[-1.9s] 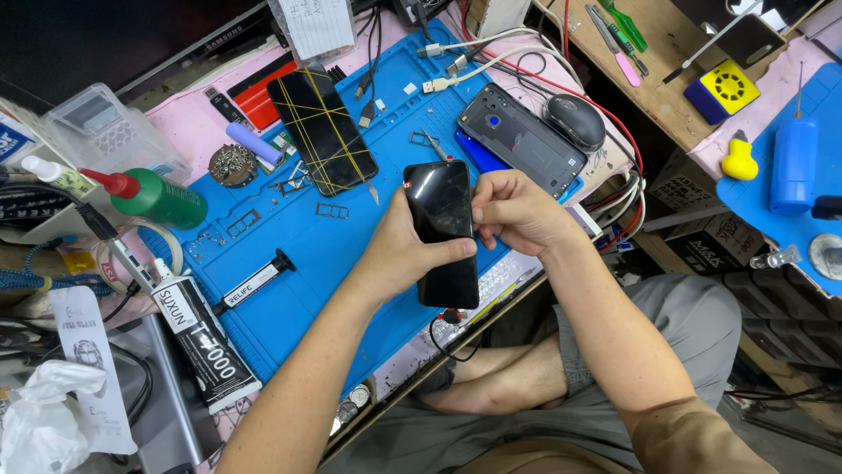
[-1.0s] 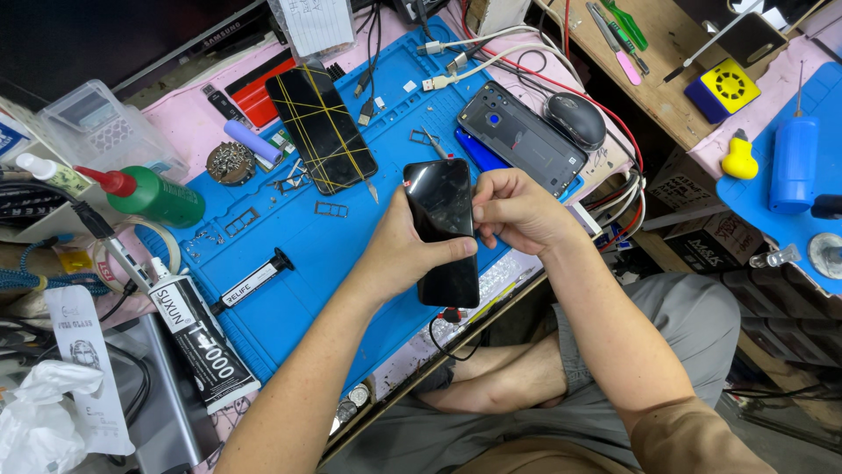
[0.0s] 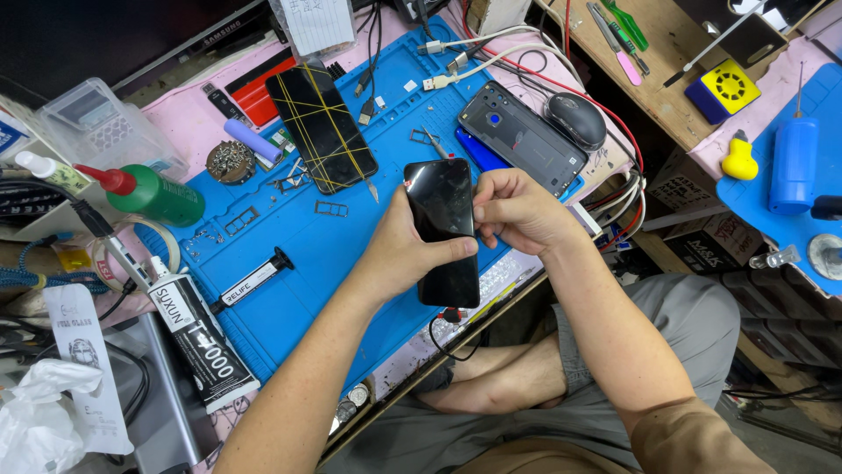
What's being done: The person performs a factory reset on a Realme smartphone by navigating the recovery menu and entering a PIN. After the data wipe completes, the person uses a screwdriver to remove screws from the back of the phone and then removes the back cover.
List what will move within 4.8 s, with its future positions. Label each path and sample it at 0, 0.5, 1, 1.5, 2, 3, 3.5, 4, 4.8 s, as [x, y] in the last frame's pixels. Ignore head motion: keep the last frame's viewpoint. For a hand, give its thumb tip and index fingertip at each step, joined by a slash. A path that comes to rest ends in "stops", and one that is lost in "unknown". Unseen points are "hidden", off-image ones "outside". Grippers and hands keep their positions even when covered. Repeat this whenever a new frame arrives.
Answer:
black Realme smartphone: [442, 233] [441, 234] [442, 233] [441, 233] [442, 232] [442, 235] [440, 234] [438, 235] [346, 219]
black charging cable with multi-tip plug: [443, 329] [443, 329] [443, 329] [443, 329] [443, 329] [443, 329] [443, 329] [443, 329] [405, 309]
left hand: [474, 247]/[439, 185] [473, 247]/[441, 187] [473, 247]/[440, 188] [473, 247]/[439, 187] [472, 247]/[439, 189] [474, 248]/[437, 189] [471, 249]/[435, 188] [465, 249]/[445, 188] [292, 191]/[378, 159]
right hand: [478, 210]/[484, 207] [478, 210]/[483, 207] [478, 209]/[484, 206] [477, 209]/[483, 205] [479, 210]/[484, 207] [479, 212]/[485, 209] [477, 212]/[483, 208] [477, 211]/[478, 209] [461, 237]/[457, 237]

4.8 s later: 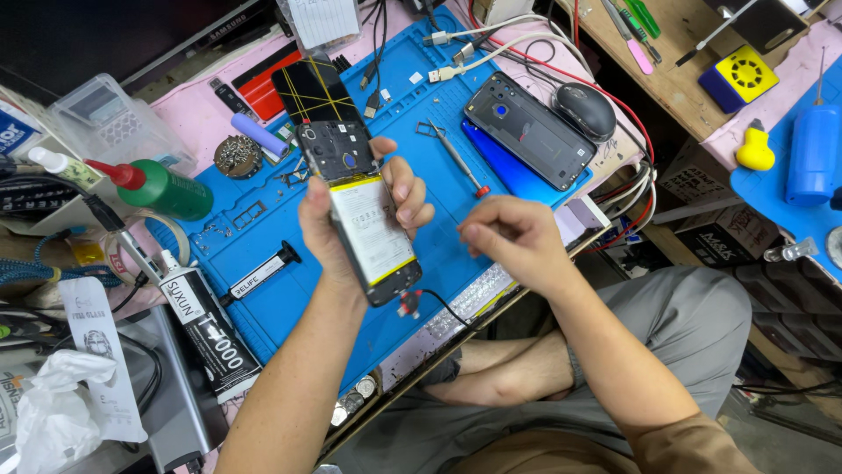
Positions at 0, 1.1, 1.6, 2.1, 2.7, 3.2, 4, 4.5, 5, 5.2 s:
black Realme smartphone: [358, 211] [391, 195] [390, 191] [391, 191] [394, 190] [393, 191] [392, 187] [395, 191] [429, 145] [428, 140]
black charging cable with multi-tip plug: [414, 300] [438, 275] [430, 258] [429, 262] [432, 261] [433, 263] [437, 261] [449, 263] [512, 213] [503, 209]
left hand: [305, 182]/[390, 152] [329, 158]/[411, 137] [331, 152]/[406, 140] [334, 151]/[408, 139] [336, 152]/[409, 139] [340, 151]/[411, 139] [344, 154]/[407, 137] [356, 154]/[410, 140] [413, 176]/[404, 147] [420, 177]/[392, 143]
right hand: [470, 231]/[467, 231] [462, 250]/[445, 228] [448, 266]/[438, 251] [449, 270]/[437, 252] [447, 268]/[441, 257] [449, 269]/[443, 259] [448, 268]/[445, 258] [446, 256]/[440, 229] [485, 213]/[496, 190] [484, 218]/[492, 183]

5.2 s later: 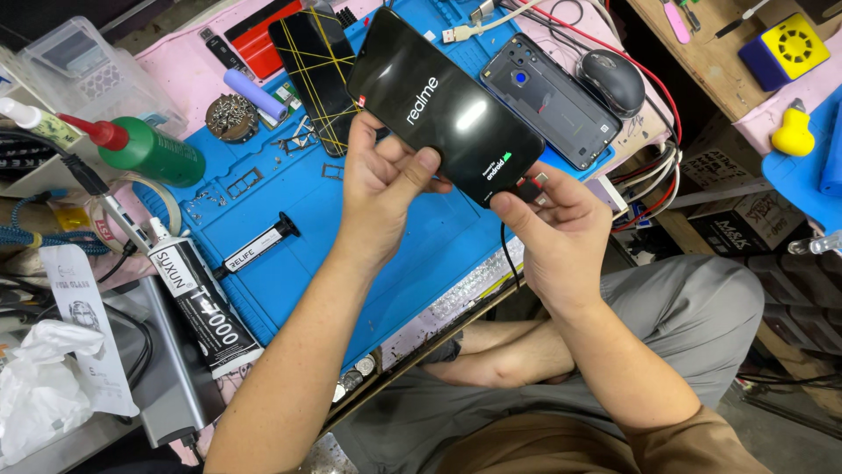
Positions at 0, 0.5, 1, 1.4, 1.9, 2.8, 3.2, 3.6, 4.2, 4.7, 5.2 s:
black Realme smartphone: [445, 108] [432, 103] [438, 109] [449, 117] [454, 112] [469, 117] [468, 116] [469, 116] [467, 116] [476, 129] [469, 119]
black charging cable with multi-tip plug: [525, 192] [507, 192] [494, 214] [485, 222] [486, 220] [495, 223] [496, 221] [498, 221] [501, 222] [498, 232] [502, 221]
left hand: [433, 152]/[403, 110] [424, 142]/[390, 104] [421, 146]/[397, 101] [430, 147]/[414, 90] [434, 148]/[414, 80] [428, 131]/[440, 153] [428, 129]/[438, 157] [428, 130]/[437, 159] [427, 135]/[441, 159] [436, 143]/[444, 169] [427, 135]/[438, 164]
right hand: [503, 201]/[514, 162] [513, 209]/[500, 166] [558, 152]/[488, 143] [529, 118]/[453, 118] [535, 122]/[460, 118] [523, 129]/[452, 134] [524, 126]/[453, 135] [524, 127]/[451, 134] [526, 126]/[453, 134] [531, 140]/[459, 144] [522, 122]/[453, 140]

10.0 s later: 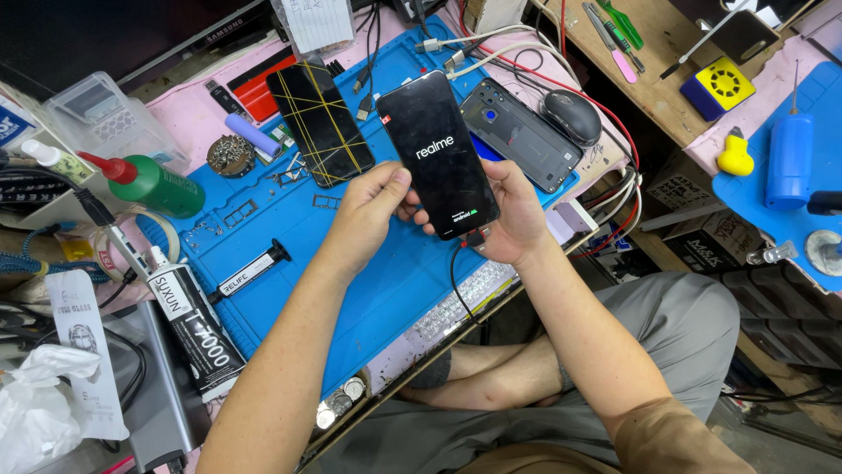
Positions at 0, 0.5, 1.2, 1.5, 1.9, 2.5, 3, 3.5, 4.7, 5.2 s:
left hand: [406, 170]/[412, 197] [405, 171]/[412, 198] [406, 171]/[412, 199] [405, 171]/[412, 198] [405, 171]/[411, 198] [405, 171]/[410, 199] [405, 171]/[410, 200] [405, 172]/[410, 201] [431, 194]/[427, 150] [400, 184]/[392, 145]
right hand: [484, 159]/[424, 171] [484, 160]/[423, 170] [483, 160]/[423, 170] [483, 161]/[423, 172] [483, 161]/[423, 172] [483, 161]/[423, 172] [483, 161]/[423, 173] [483, 162]/[422, 173] [480, 163]/[430, 152] [480, 161]/[420, 166]

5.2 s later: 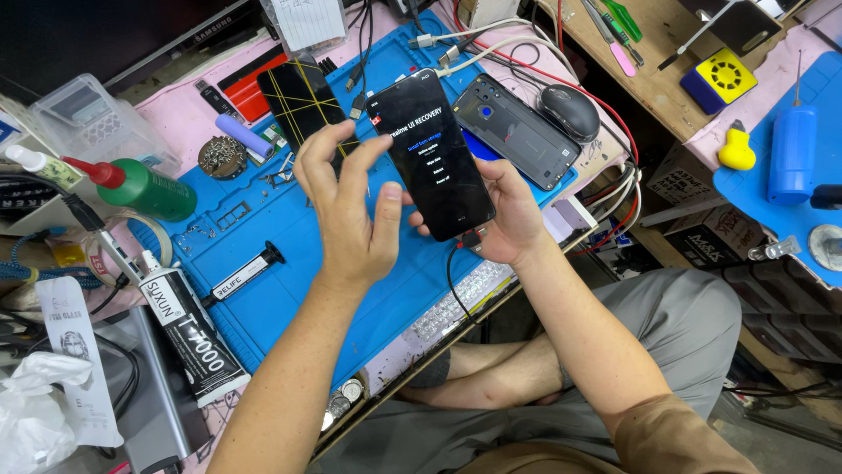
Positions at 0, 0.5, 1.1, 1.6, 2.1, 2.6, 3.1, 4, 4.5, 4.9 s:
left hand: [397, 183]/[388, 143] [424, 199]/[427, 167] [428, 199]/[421, 158] [429, 201]/[419, 166] [432, 206]/[430, 170] [423, 199]/[418, 161] [418, 195]/[419, 160] [411, 191]/[400, 152] [414, 209]/[421, 201] [453, 240]/[467, 206]

